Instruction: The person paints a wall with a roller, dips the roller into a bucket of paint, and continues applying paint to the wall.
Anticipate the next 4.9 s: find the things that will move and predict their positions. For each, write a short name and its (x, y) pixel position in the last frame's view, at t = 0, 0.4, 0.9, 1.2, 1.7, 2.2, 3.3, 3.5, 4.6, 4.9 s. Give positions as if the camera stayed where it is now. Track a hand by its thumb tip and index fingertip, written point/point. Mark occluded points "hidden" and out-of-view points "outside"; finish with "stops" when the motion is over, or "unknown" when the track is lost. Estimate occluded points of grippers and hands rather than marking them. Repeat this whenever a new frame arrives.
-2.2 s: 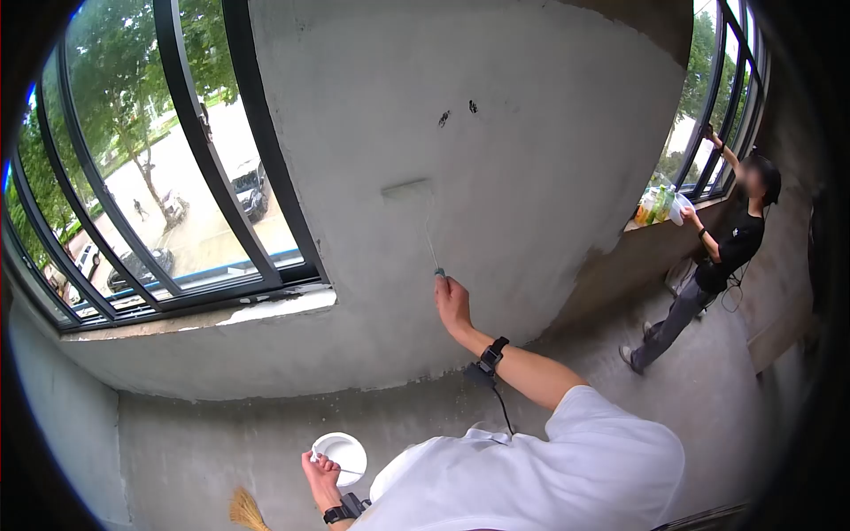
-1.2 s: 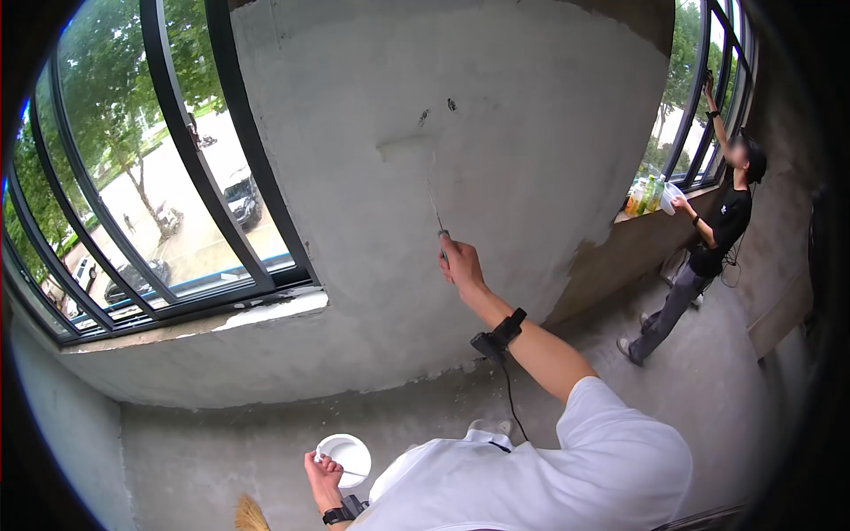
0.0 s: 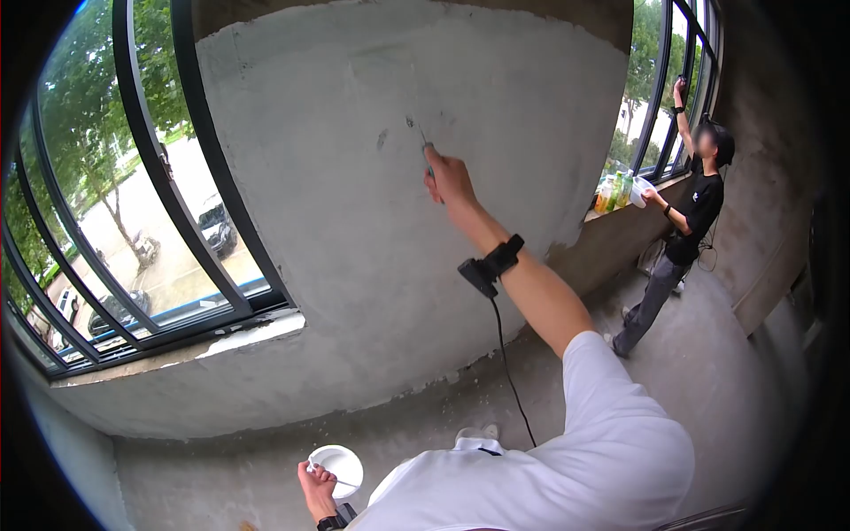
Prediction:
small paint roller with blue handle: (413, 117) (423, 117) (414, 91) (424, 196) (430, 294) (430, 325) (425, 328) (429, 340) (409, 329) (408, 338)
small white paint bucket: (335, 473) (338, 469) (345, 462) (346, 460) (343, 462) (346, 461) (344, 457) (344, 458) (332, 468) (333, 477)
left hand: (306, 462)/(312, 470) (308, 460)/(314, 468) (319, 452)/(325, 459) (319, 450)/(324, 457) (319, 457)/(324, 463) (320, 458)/(327, 464) (317, 456)/(324, 461) (317, 459)/(323, 463) (304, 470)/(312, 475) (302, 477)/(311, 482)
right hand: (428, 149)/(430, 176) (433, 146)/(437, 172) (427, 122)/(430, 147) (433, 231)/(435, 252) (442, 321)/(447, 337) (441, 344)/(445, 359) (427, 336)/(431, 341) (432, 346)/(435, 348) (408, 337)/(413, 340) (407, 343)/(411, 345)

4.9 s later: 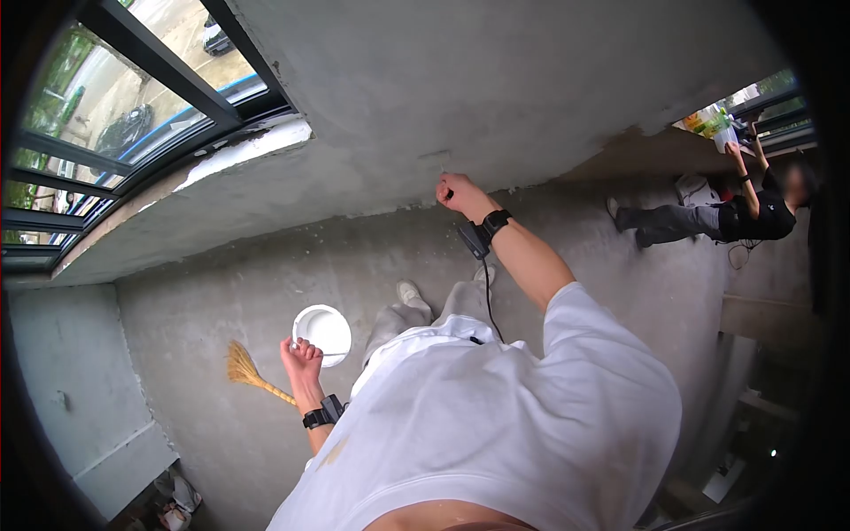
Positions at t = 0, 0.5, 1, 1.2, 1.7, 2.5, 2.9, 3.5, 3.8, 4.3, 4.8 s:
small paint roller with blue handle: (444, 170) (438, 143) (427, 174) (422, 173) (396, 159) (379, 186) (397, 183) (572, 234) (622, 271) (669, 242) (705, 233)
small white paint bucket: (321, 336) (318, 328) (327, 334) (326, 346) (318, 347) (323, 361) (324, 349) (400, 268) (478, 237) (580, 198) (645, 195)
left hand: (288, 336)/(297, 343) (289, 333)/(297, 338) (295, 341)/(304, 348) (294, 348)/(302, 355) (289, 355)/(297, 359) (294, 374)/(304, 377) (295, 360)/(305, 363) (369, 263)/(376, 270) (454, 219)/(461, 228) (565, 173)/(569, 181) (637, 176)/(639, 183)
right hand: (440, 176)/(445, 180) (450, 179)/(455, 192) (424, 184)/(430, 188) (416, 185)/(421, 188) (400, 188)/(408, 200) (372, 199)/(376, 200) (398, 193)/(403, 197) (571, 250)/(571, 258) (620, 285)/(619, 292) (670, 258)/(669, 265) (709, 249)/(711, 256)

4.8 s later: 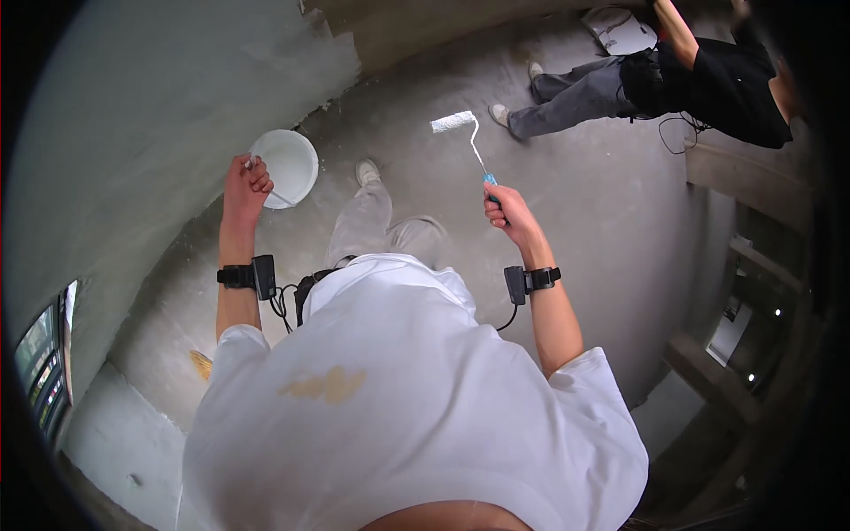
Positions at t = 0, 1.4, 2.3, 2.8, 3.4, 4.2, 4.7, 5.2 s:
small paint roller with blue handle: (478, 157) (375, 107) (331, 115) (324, 119) (321, 118) stops
small white paint bucket: (282, 169) (345, 107) (316, 114) (309, 117) (307, 118) (300, 119) stops
left hand: (251, 155)/(255, 164) (334, 106)/(339, 110) (294, 109)/(302, 112) (288, 111)/(296, 113) (289, 111)/(296, 114) (279, 116)/(287, 117) stops
right hand: (487, 185)/(493, 199) (404, 111)/(412, 111) (346, 115)/(350, 119) (338, 118)/(343, 123) (338, 118)/(340, 120) (341, 119)/(339, 115) stops

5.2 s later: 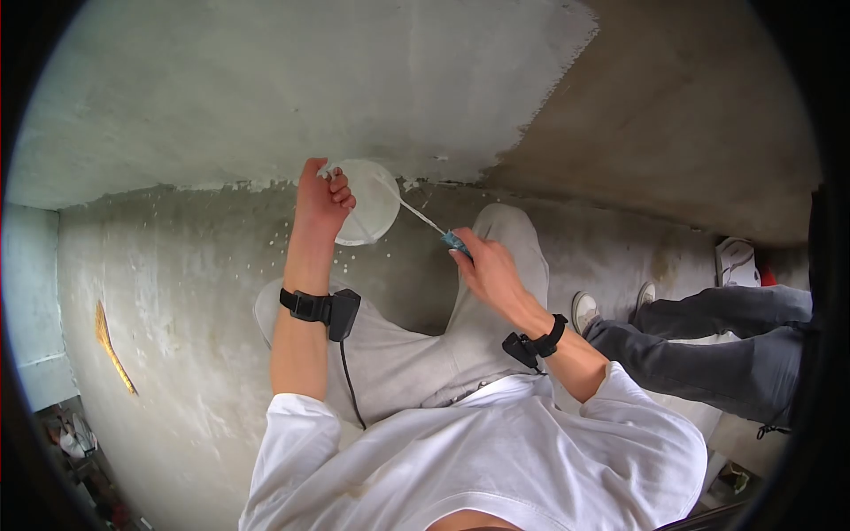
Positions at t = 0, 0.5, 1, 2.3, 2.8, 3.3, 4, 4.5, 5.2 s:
small paint roller with blue handle: (413, 211) (412, 212) (415, 214) (444, 196) (446, 196) (457, 191) (454, 192) (452, 174) (485, 171)
small white paint bucket: (357, 202) (359, 198) (362, 198) (362, 195) (362, 196) hidden hidden (358, 179) (365, 190)
right hand: (459, 254)/(460, 239) (455, 251)/(457, 238) (457, 254)/(460, 242) (480, 241)/(477, 240) (483, 240)/(480, 241) (493, 241)/(488, 240) (491, 241)/(488, 240) (497, 231)/(488, 236) (523, 243)/(505, 251)

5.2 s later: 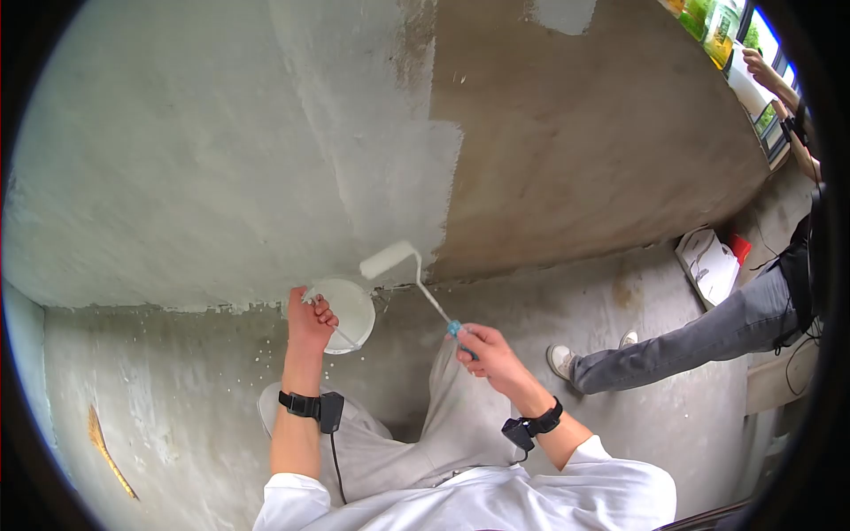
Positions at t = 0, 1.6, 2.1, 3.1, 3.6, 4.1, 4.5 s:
small paint roller with blue handle: (424, 289) (542, 57) (536, 91) (518, 79) (494, 146) (493, 136) (486, 55)
right hand: (462, 334)/(451, 342) (570, 139)/(539, 139) (559, 171)/(528, 167) (540, 157)/(514, 158) (513, 220)/(491, 226) (514, 216)/(493, 225) (512, 116)/(480, 131)

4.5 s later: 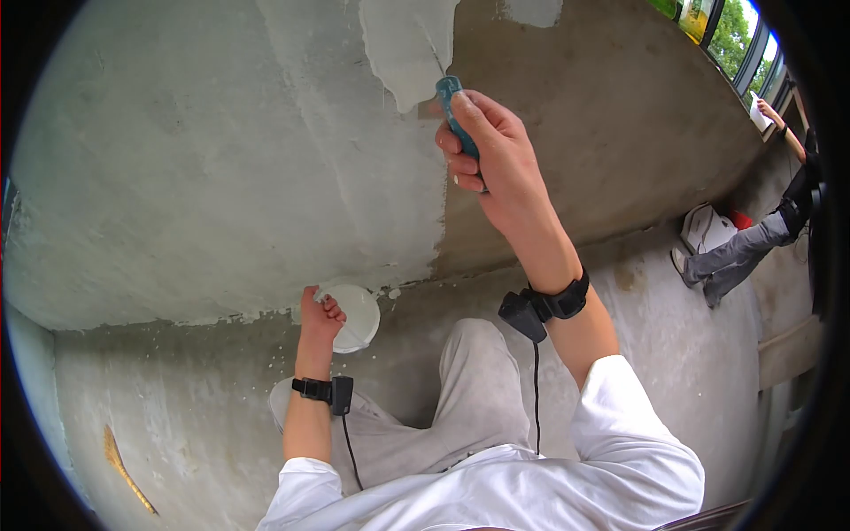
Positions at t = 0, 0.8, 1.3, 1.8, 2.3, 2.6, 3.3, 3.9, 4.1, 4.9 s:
small paint roller with blue handle: (436, 56) (435, 126) (422, 109) (474, 117) (495, 72) (499, 55) (469, 99) (430, 35) (436, 92) (488, 77)
right hand: (460, 98)/(439, 115) (456, 178)/(442, 188) (445, 147)/(441, 175) (494, 175)/(485, 200) (509, 128)/(499, 157) (513, 118)/(501, 149) (492, 158)/(487, 185) (446, 72)/(448, 109) (457, 143)/(454, 175) (498, 122)/(487, 151)

